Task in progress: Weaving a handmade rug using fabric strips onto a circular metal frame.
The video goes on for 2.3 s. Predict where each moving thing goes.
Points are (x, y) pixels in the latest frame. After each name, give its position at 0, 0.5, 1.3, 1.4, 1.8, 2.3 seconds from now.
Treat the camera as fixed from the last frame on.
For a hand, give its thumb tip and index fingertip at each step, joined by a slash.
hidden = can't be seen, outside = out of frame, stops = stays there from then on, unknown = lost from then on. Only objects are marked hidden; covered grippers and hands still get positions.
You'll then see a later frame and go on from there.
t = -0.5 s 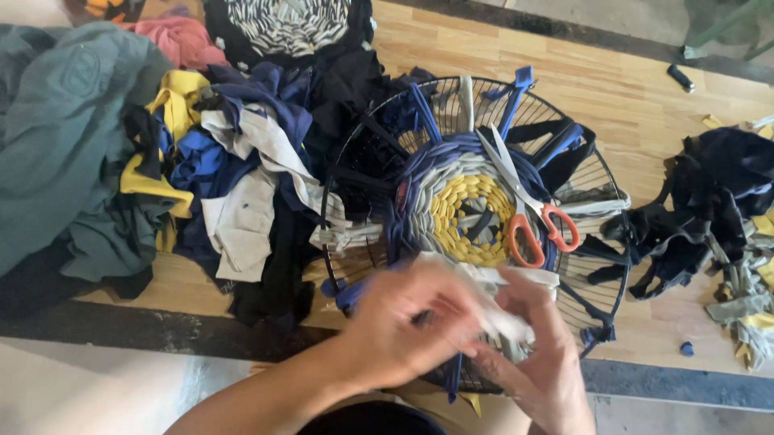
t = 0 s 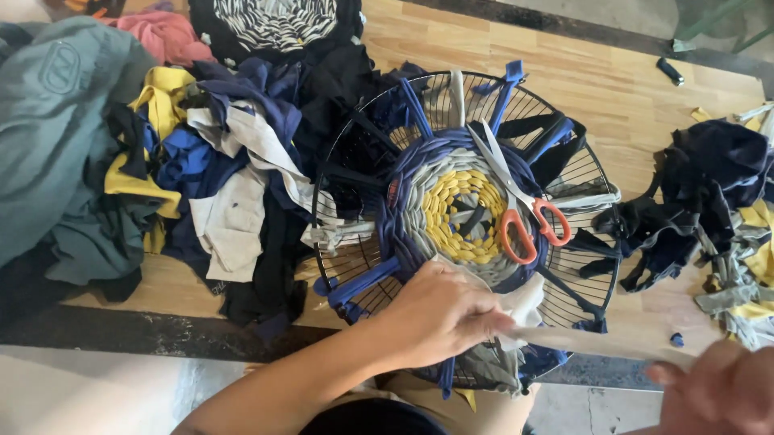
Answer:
white fabric strip: (538, 334) (518, 303) (516, 297) (511, 288) (483, 309) (530, 325)
left hand: (505, 328)/(491, 335) (462, 296)/(466, 294) (461, 279)/(459, 286) (451, 264)/(447, 275) (479, 301)/(472, 309) (499, 333)/(494, 329)

